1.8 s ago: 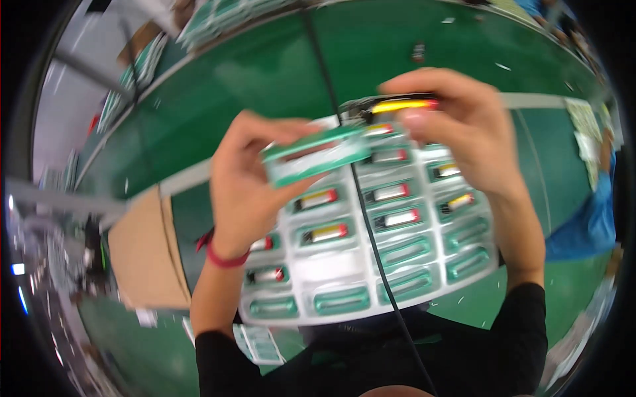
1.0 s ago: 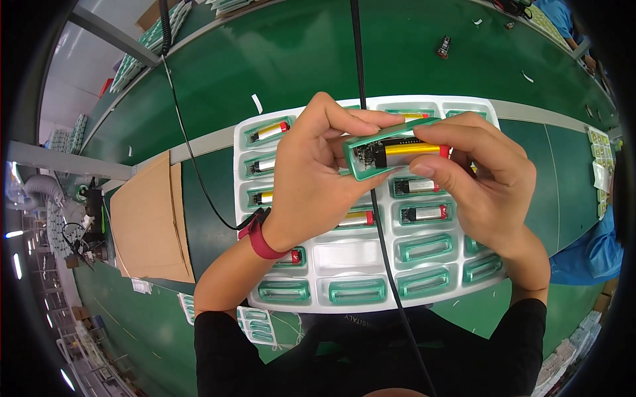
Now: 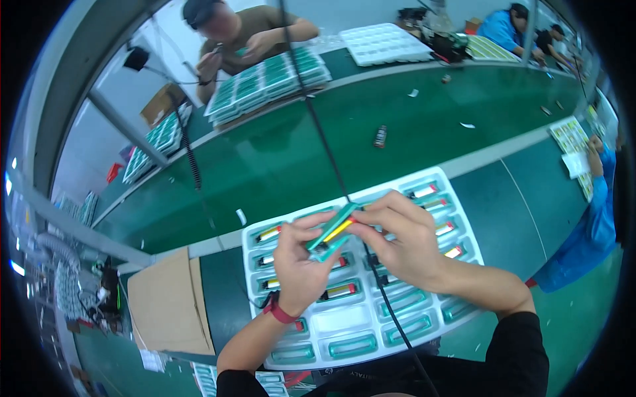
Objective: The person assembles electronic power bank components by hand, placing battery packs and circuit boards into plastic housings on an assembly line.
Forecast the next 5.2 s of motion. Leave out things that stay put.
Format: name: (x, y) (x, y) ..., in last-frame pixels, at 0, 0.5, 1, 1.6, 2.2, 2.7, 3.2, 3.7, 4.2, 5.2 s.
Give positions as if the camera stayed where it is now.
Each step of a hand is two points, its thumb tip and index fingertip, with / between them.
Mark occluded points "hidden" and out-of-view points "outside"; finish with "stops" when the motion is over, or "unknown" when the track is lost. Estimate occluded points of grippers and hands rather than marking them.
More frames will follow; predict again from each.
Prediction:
green plastic housing: (335, 232) (321, 229) (304, 230) (306, 222) (335, 221) (339, 226) (341, 224) (335, 226) (326, 226) (330, 236)
battery pack with circuit board: (337, 230) (326, 229) (316, 231) (323, 222) (349, 211) (348, 223) (348, 221) (341, 227) (326, 228) hidden
left hand: (347, 244)/(315, 235) (329, 242)/(302, 236) (315, 242)/(285, 234) (316, 236)/(297, 213) (340, 237)/(322, 204) (349, 240)/(331, 210) (351, 235)/(333, 210) (347, 241)/(327, 213) (335, 243)/(316, 215) (319, 246)/(321, 226)
right hand: (357, 227)/(359, 216) (342, 223)/(350, 222) (330, 235)/(341, 221) (335, 234)/(336, 211) (369, 207)/(367, 178) (369, 220)/(368, 195) (370, 217)/(370, 191) (368, 223)/(365, 204) (347, 217)/(351, 195) (349, 241)/(345, 226)

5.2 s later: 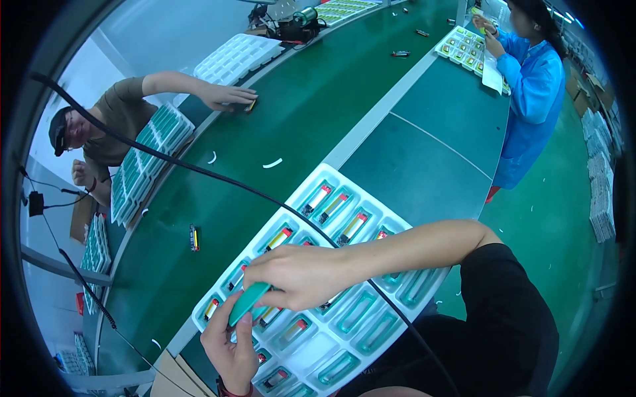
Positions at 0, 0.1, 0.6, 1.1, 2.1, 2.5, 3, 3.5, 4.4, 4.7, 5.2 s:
green plastic housing: (248, 303) (246, 303) (250, 331) (217, 386) (243, 309) (242, 326) (316, 207) (302, 364) (327, 359) stops
battery pack with circuit board: hidden hidden hidden (216, 384) hidden hidden hidden (301, 364) (327, 359) stops
battery pack with circuit board: (194, 238) (194, 238) (194, 238) (194, 238) (194, 238) (194, 238) (194, 238) (194, 238) (172, 301) (247, 350) (269, 350)
left hand: (246, 315)/(239, 295) (245, 316)/(236, 296) (249, 334)/(236, 318) (255, 332)/(214, 326) (230, 317)/(216, 302) (231, 331)/(215, 315) (161, 325)/(150, 304) (154, 298)/(151, 298) (169, 298)/(155, 284) (215, 348)/(177, 327) (234, 356)/(209, 357)
right hand: (264, 303)/(255, 288) (260, 302)/(252, 290) (277, 309)/(256, 300) (279, 335)/(273, 356) (261, 302)/(254, 288) (267, 321)/(261, 305) (340, 221)/(332, 192) (344, 333)/(328, 333) (340, 283)/(337, 275) (278, 341)/(250, 297) (273, 346)/(286, 326)

